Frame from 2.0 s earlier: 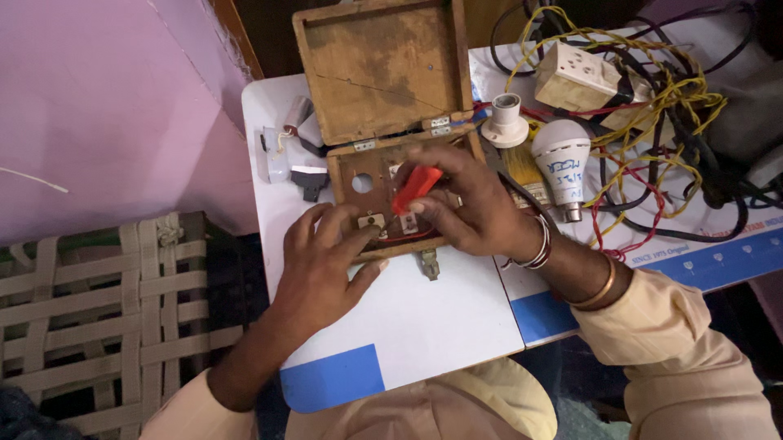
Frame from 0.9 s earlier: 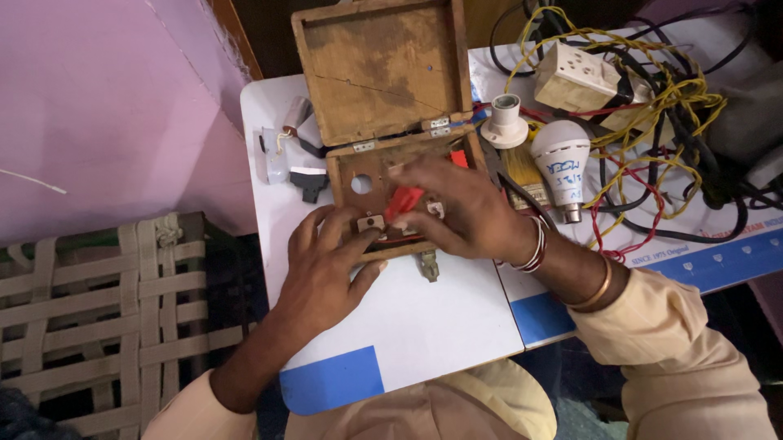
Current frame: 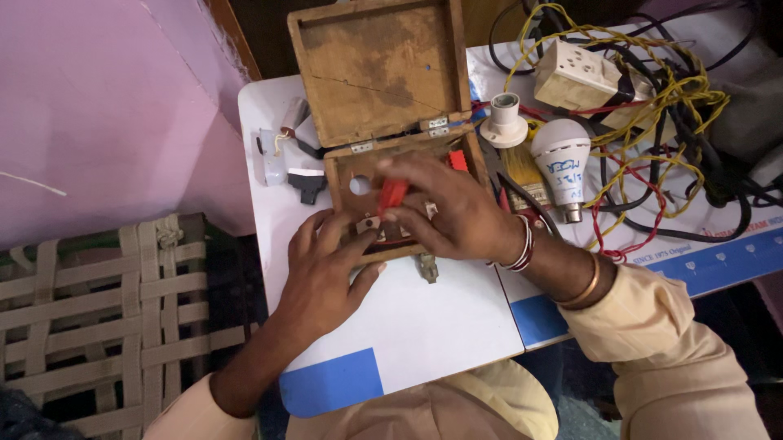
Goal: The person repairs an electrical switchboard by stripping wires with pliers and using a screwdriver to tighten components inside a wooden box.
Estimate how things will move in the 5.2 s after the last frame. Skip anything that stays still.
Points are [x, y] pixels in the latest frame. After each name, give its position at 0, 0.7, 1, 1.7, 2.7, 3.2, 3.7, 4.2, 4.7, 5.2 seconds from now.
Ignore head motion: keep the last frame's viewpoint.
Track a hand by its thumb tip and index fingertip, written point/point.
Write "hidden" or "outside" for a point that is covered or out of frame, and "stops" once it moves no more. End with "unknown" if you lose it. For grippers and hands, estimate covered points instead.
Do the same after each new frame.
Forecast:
red screwdriver handle: [393, 196] [405, 193] [405, 194] [402, 197] [391, 204] [389, 215] [387, 217] [388, 210] [398, 197] [385, 217]
right hand: [390, 220]/[378, 164] [408, 217]/[396, 160] [407, 218]/[395, 159] [405, 219]/[386, 163] [394, 227]/[377, 179] [395, 228]/[375, 195] [390, 233]/[369, 201] [381, 238]/[369, 193] stops

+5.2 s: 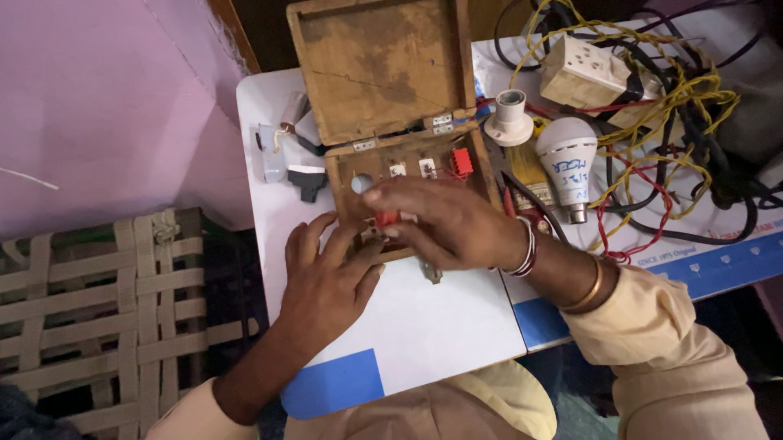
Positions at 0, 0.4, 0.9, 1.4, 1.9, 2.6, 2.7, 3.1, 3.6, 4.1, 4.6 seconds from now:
red screwdriver handle: [387, 218] [388, 217] [387, 213] [385, 218] [387, 212] [385, 203] [384, 204] [397, 185] [459, 122] [464, 121] [450, 128]
left hand: [379, 272]/[377, 244] [380, 272]/[377, 244] [378, 273]/[377, 242] [378, 272]/[377, 246] [378, 271]/[377, 244] [379, 273]/[378, 242] [379, 273]/[377, 244] [380, 272]/[377, 245] [353, 239]/[360, 215] [362, 229]/[371, 221] [362, 222]/[369, 213]
right hand: [388, 238]/[374, 192] [392, 238]/[376, 192] [378, 244]/[368, 184] [375, 247]/[366, 189] [373, 243]/[370, 178] [381, 237]/[375, 173] [378, 238]/[374, 175] [391, 218]/[398, 147] [437, 150]/[484, 77] [440, 148]/[488, 75] [430, 155]/[470, 82]

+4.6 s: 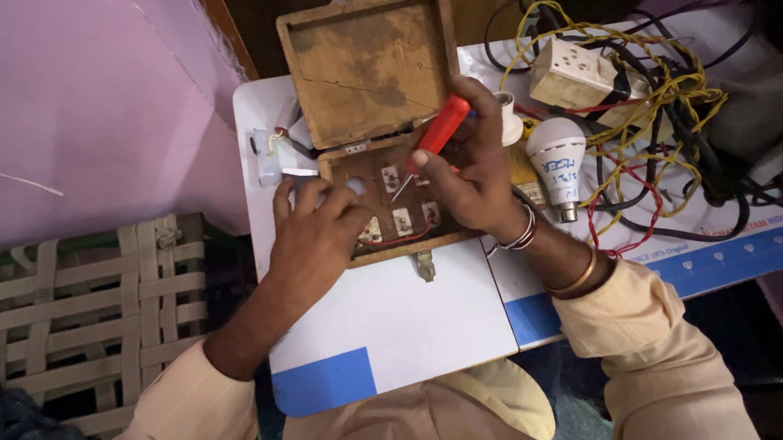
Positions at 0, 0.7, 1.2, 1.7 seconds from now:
red screwdriver handle: [440, 131] [445, 122] [437, 124] [411, 130]
metal screwdriver shaft: [403, 187] [391, 182] [339, 158] [170, 111]
left hand: [356, 224]/[364, 215] [376, 221]/[372, 192] [331, 172]/[334, 154] [50, 63]/[75, 32]
right hand: [422, 158]/[460, 87] [438, 145]/[466, 69] [445, 126]/[449, 102] [416, 141]/[405, 122]

